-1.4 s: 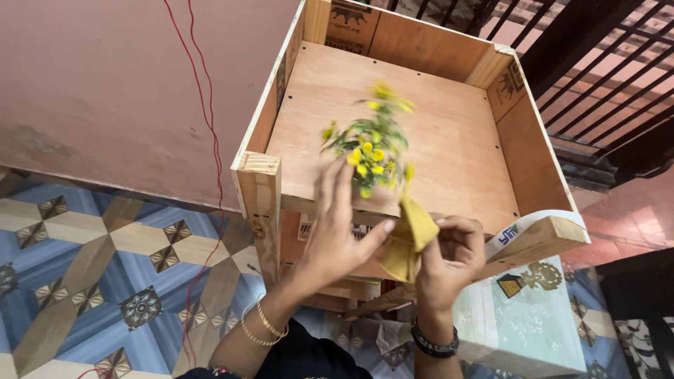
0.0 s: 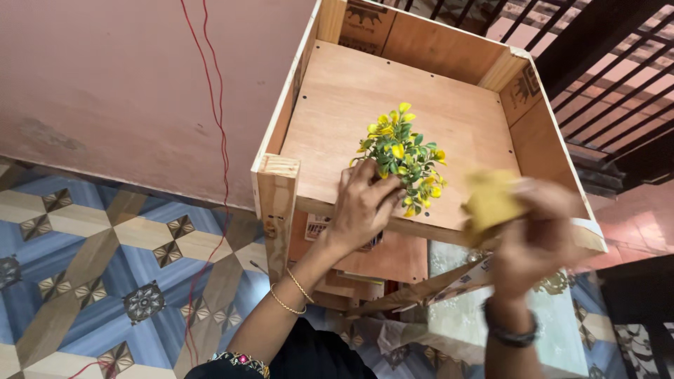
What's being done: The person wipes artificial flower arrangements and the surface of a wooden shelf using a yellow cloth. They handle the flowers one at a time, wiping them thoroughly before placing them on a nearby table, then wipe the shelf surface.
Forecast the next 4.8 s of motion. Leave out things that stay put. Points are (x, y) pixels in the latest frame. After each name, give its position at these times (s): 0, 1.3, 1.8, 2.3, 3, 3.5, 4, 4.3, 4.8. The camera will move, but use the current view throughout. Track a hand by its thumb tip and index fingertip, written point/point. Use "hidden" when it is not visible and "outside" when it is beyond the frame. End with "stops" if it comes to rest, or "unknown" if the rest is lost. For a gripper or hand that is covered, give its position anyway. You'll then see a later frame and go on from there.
yellow artificial flower arrangement: (401, 160) (403, 155) (402, 153) (401, 151) (413, 164) (418, 158) (485, 275) outside (529, 331)
yellow cloth: (491, 204) (437, 166) (404, 177) (453, 201) (464, 220) (446, 198) (437, 344) outside (486, 371)
left hand: (400, 197)/(397, 184) (409, 206)/(417, 191) (402, 213)/(398, 180) (402, 196)/(402, 183) (403, 200)/(406, 189) (397, 200)/(406, 183) (435, 282)/(451, 279) outside/(473, 374) (511, 340)/(512, 306)
right hand: (508, 204)/(508, 195) (478, 165)/(467, 146) (419, 161)/(422, 132) (498, 188)/(490, 175) (484, 216)/(485, 202) (449, 208)/(453, 193) (472, 326)/(479, 311) outside (500, 357)/(513, 350)

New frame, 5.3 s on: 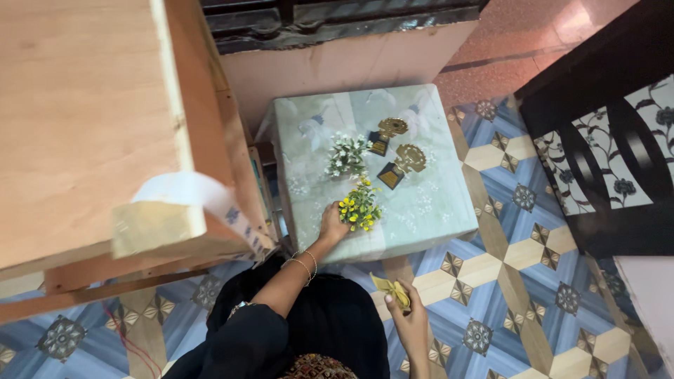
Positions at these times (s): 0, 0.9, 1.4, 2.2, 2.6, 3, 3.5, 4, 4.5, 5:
yellow cloth: (394, 292) (347, 285) (221, 335) outside outside outside outside outside outside outside
left hand: (352, 221)/(343, 202) (332, 251)/(326, 227) (183, 366)/(179, 318) outside outside outside outside outside outside outside
right hand: (388, 296)/(399, 280) (351, 287)/(356, 277) (253, 303)/(250, 295) outside outside outside outside outside outside outside

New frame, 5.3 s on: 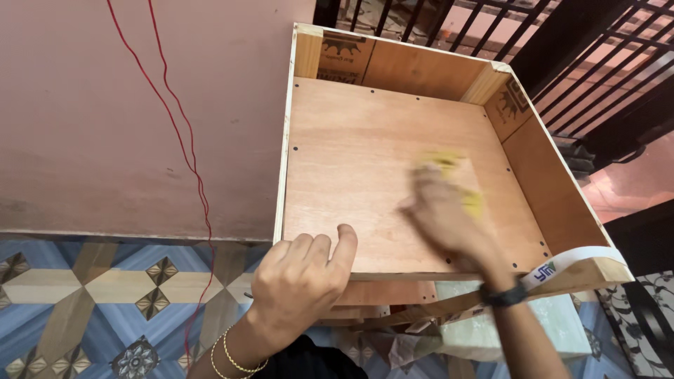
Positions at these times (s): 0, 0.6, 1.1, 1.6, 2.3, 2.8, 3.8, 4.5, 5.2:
yellow cloth: (449, 177) (479, 127) (371, 109) (374, 109) (429, 109) (455, 111) (343, 85) (365, 229) (360, 254)
left hand: (334, 245)/(339, 228) (335, 246)/(341, 227) (342, 247)/(346, 226) (341, 244)/(345, 223) (340, 235)/(342, 224) (338, 231)/(340, 221) (345, 233)/(344, 226) (354, 240)/(352, 222) (348, 235)/(346, 227)
right hand: (406, 207)/(413, 182) (433, 126)/(455, 108) (344, 127)/(346, 97) (339, 127)/(348, 96) (383, 108)/(403, 83) (414, 103)/(432, 81) (312, 96)/(321, 73) (367, 290)/(356, 247) (349, 296)/(349, 259)

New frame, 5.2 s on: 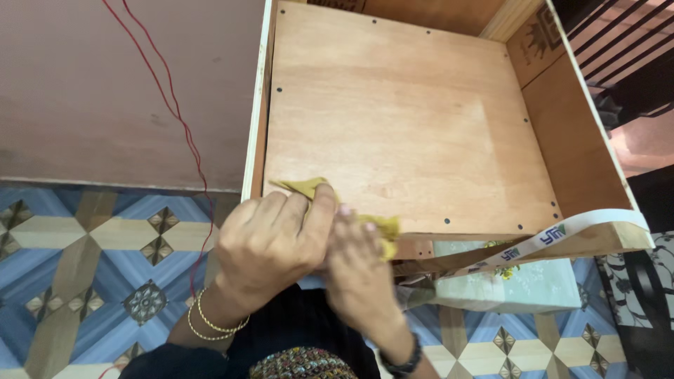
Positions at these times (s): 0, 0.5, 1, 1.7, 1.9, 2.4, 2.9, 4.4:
yellow cloth: (348, 214) (365, 214) (496, 210) (359, 209) (474, 202) (356, 202) (514, 205) (471, 192)
left hand: (324, 195)/(321, 184) (320, 194)/(320, 185) (322, 190)/(323, 186) (328, 190)/(325, 189) (335, 189)/(332, 183) (335, 190)/(330, 186) (331, 187)/(328, 184) (308, 202)/(309, 187)
right hand: (334, 257)/(335, 219) (360, 240)/(351, 225) (490, 230)/(492, 216) (362, 233)/(354, 213) (470, 232)/(477, 205) (333, 236)/(329, 209) (487, 237)/(503, 205) (435, 235)/(465, 213)

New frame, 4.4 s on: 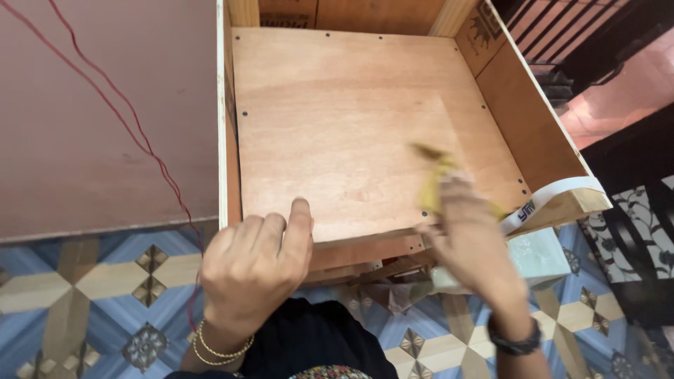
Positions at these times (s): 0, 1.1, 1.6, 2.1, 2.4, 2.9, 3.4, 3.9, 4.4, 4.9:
yellow cloth: (444, 184) (493, 154) (444, 50) (281, 42) (404, 42) (296, 56) (426, 58) (340, 69) (438, 104) (380, 114)
left hand: (298, 214)/(297, 200) (303, 212)/(305, 189) (304, 229)/(304, 204) (299, 206)/(305, 191) (292, 206)/(299, 190) (307, 215)/(308, 200) (293, 218)/(300, 203) (301, 223)/(301, 211) (295, 233)/(292, 224) (306, 220)/(302, 213)
right hand: (418, 228)/(442, 203) (453, 164)/(490, 146) (409, 52)/(436, 37) (246, 65)/(256, 28) (376, 48)/(391, 22) (278, 96)/(274, 56) (398, 72)/(417, 47) (316, 89)/(322, 59) (409, 114)/(431, 91) (345, 148)/(368, 107)

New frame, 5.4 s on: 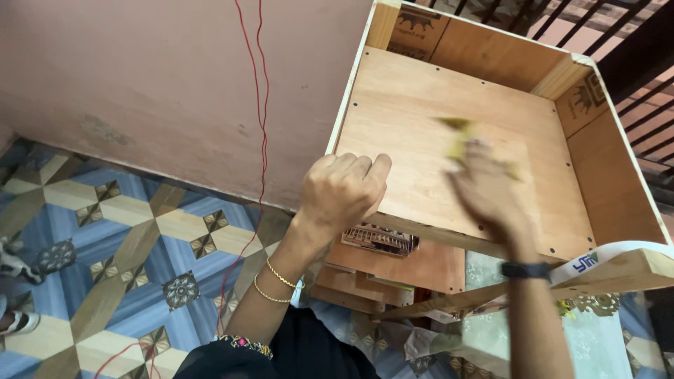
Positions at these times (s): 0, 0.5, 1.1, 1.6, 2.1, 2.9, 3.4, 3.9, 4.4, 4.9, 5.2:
yellow cloth: (472, 147) (398, 144) (511, 195) (483, 210) (391, 179) (395, 186) (513, 167) (356, 132) (372, 83) (410, 102) (518, 132)
left hand: (373, 167)/(371, 171) (372, 162)/(374, 148) (365, 160)/(370, 150) (369, 160)/(367, 161) (370, 162)/(368, 153) (362, 157)/(368, 150) (354, 158)/(362, 150) (359, 160)/(364, 151) (409, 228)/(425, 212) (430, 249)/(441, 223) (433, 269)/(443, 239)
right hand: (450, 170)/(460, 150) (369, 192)/(375, 166) (474, 215)/(488, 202) (450, 245)/(482, 209) (331, 232)/(365, 182) (355, 249)/(382, 189) (484, 186)/(501, 156) (355, 168)/(346, 139) (350, 105)/(358, 77) (388, 126)/(404, 93) (487, 142)/(513, 123)

